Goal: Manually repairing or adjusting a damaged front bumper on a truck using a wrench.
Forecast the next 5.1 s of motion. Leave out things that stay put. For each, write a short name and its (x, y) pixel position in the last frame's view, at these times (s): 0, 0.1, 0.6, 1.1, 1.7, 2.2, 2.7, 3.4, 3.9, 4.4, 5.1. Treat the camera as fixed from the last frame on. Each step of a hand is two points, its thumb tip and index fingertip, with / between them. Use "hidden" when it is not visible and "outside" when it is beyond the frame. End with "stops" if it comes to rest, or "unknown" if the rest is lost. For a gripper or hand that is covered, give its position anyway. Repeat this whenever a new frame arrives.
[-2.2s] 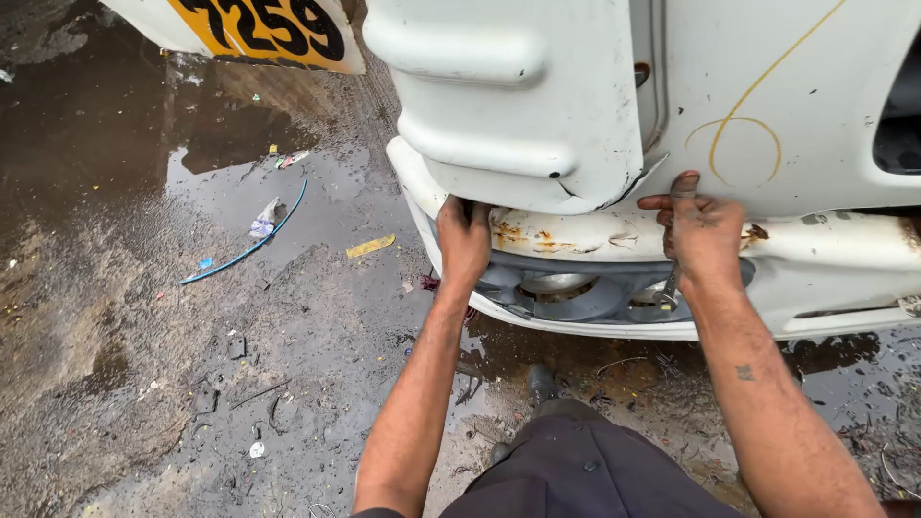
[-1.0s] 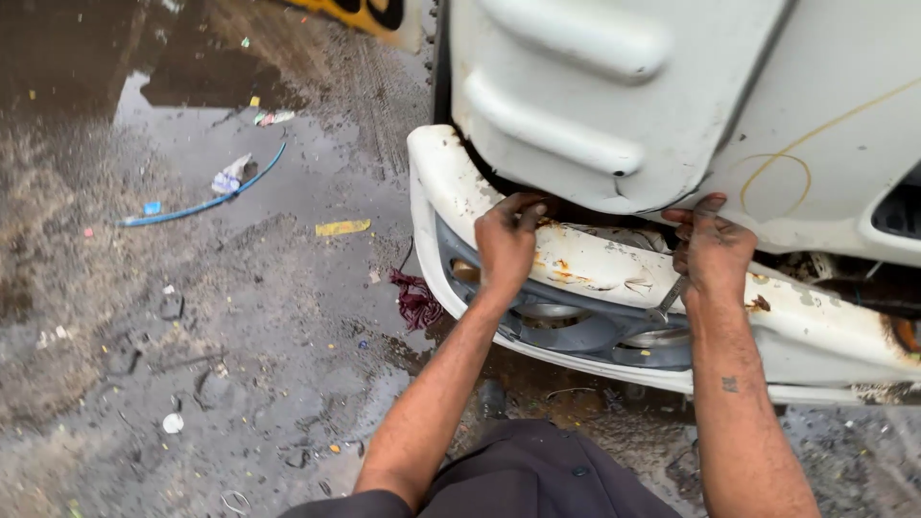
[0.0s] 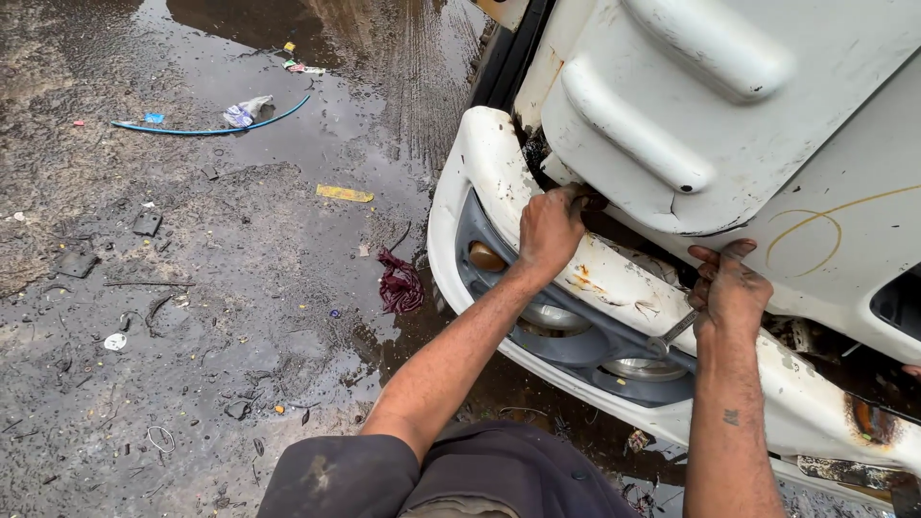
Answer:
silver open-end wrench: (685, 322) (685, 322) (685, 323) (683, 321) (674, 325) (610, 290) (594, 282) (591, 286) (596, 280) (593, 280) (585, 281)
left hand: (579, 203)/(582, 197) (579, 201)/(580, 194) (595, 217)/(581, 199) (593, 211)/(580, 189) (602, 201)/(586, 193) (607, 203)/(585, 188) (602, 208)/(583, 189) (599, 211)/(581, 200) (599, 206)/(586, 200) (583, 214)/(574, 192) (567, 216)/(575, 199)
right hand: (750, 229)/(714, 255) (751, 228)/(715, 254) (749, 231)/(710, 259) (751, 229)/(699, 259) (751, 231)/(694, 256) (617, 195)/(615, 213) (612, 193)/(606, 209) (611, 199)/(604, 211) stops

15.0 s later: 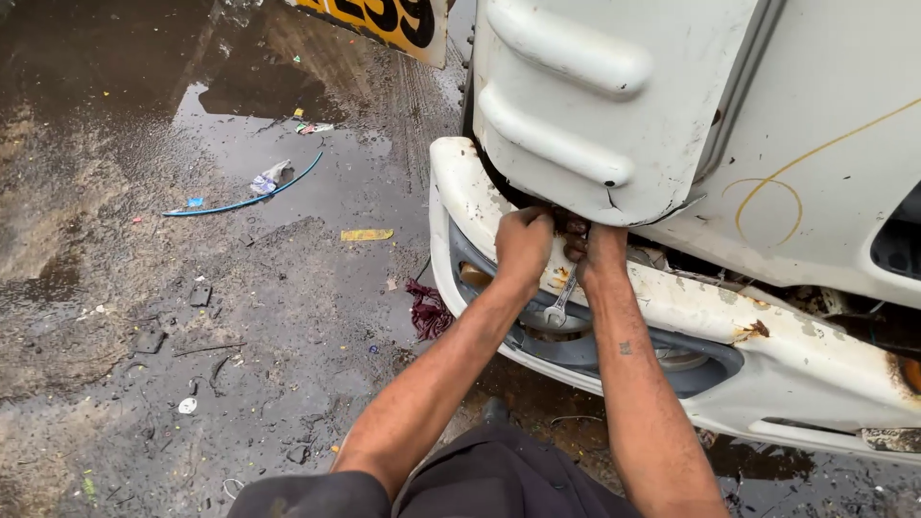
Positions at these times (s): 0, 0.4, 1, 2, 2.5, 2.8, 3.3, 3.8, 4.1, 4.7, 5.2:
silver open-end wrench: (571, 285) (572, 286) (570, 291) (568, 292) (570, 292) (571, 292) (563, 311) (497, 321) (475, 324) (472, 309) (479, 344)
left hand: (544, 218)/(555, 225) (553, 197)/(566, 217) (557, 208)/(543, 206) (555, 207)/(561, 213) (544, 212)/(539, 212) (556, 248)/(551, 237) (551, 272)/(551, 259) (506, 337)/(510, 341) (488, 301)/(506, 326) (486, 266)/(523, 309) (495, 271)/(526, 338)
right hand: (595, 195)/(587, 210) (598, 194)/(584, 209) (594, 198)/(589, 214) (594, 200)/(583, 214) (593, 205)/(588, 219) (594, 209)/(585, 221) (595, 237)/(568, 237) (554, 311)/(549, 295) (483, 331)/(503, 303) (512, 331)/(530, 306) (471, 364)/(495, 308)

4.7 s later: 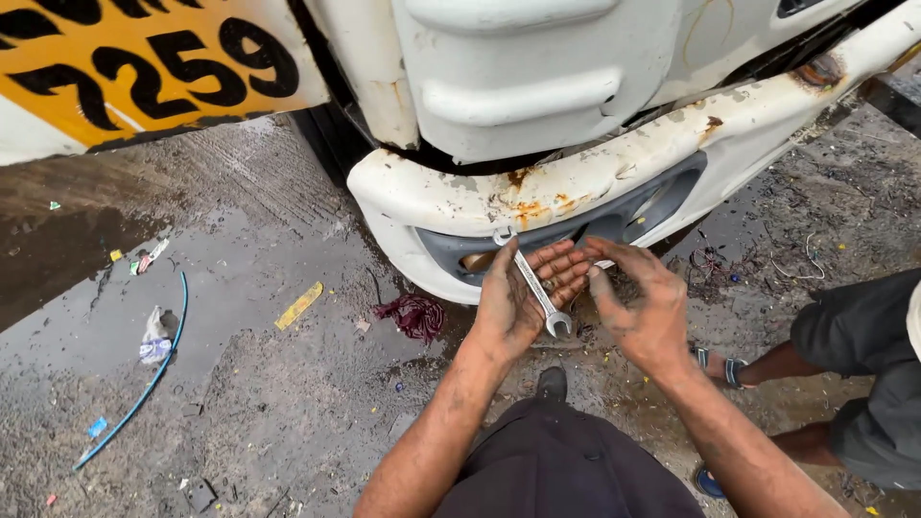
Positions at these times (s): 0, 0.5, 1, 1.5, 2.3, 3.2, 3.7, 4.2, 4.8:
silver open-end wrench: (532, 282) (562, 304) (592, 231) (547, 185) (544, 183) (496, 197) (535, 193) (552, 171) (548, 174)
left hand: (513, 238)/(572, 246) (522, 236)/(588, 266) (488, 255)/(521, 285) (393, 137)/(407, 152) (408, 138)/(411, 145) (414, 137)/(417, 150) stops
right hand: (598, 270)/(595, 239) (571, 324)/(554, 266) (595, 251)/(595, 248) (558, 192)/(544, 204) (546, 186)/(549, 177) (505, 181)/(507, 179) (538, 195)/(528, 201) (559, 175)/(559, 165) (545, 169)/(547, 177)

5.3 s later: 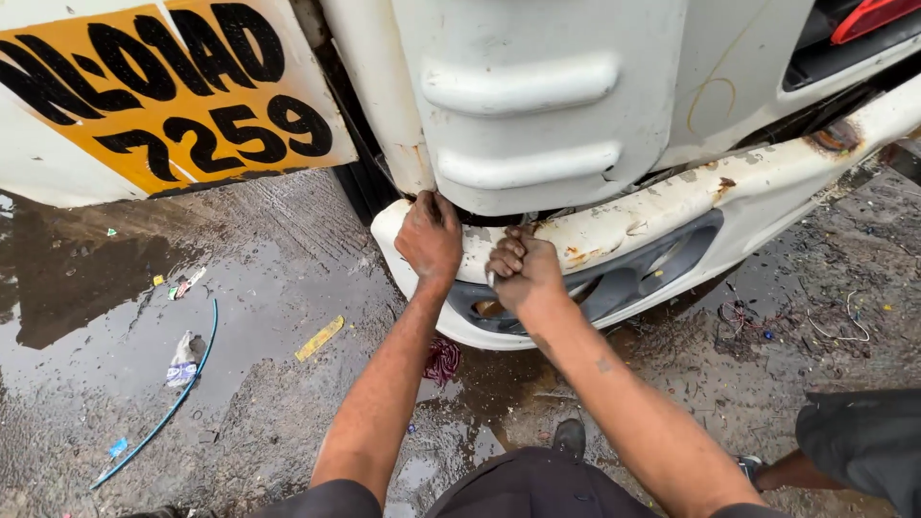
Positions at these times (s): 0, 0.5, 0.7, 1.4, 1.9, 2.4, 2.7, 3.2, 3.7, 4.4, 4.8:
silver open-end wrench: (511, 248) (555, 238) (567, 218) (573, 211) (572, 213) (565, 215) (567, 214) (564, 221) (552, 231) (502, 250) (484, 243)
right hand: (519, 234)/(516, 239) (560, 244)/(557, 245) (573, 225)/(579, 224) (584, 210)/(589, 222) (586, 219)/(576, 211) (586, 222)/(571, 212) (586, 215)/(571, 209) (560, 225)/(570, 230) (557, 231)/(563, 250) (513, 238)/(505, 235) (498, 232)/(494, 226)

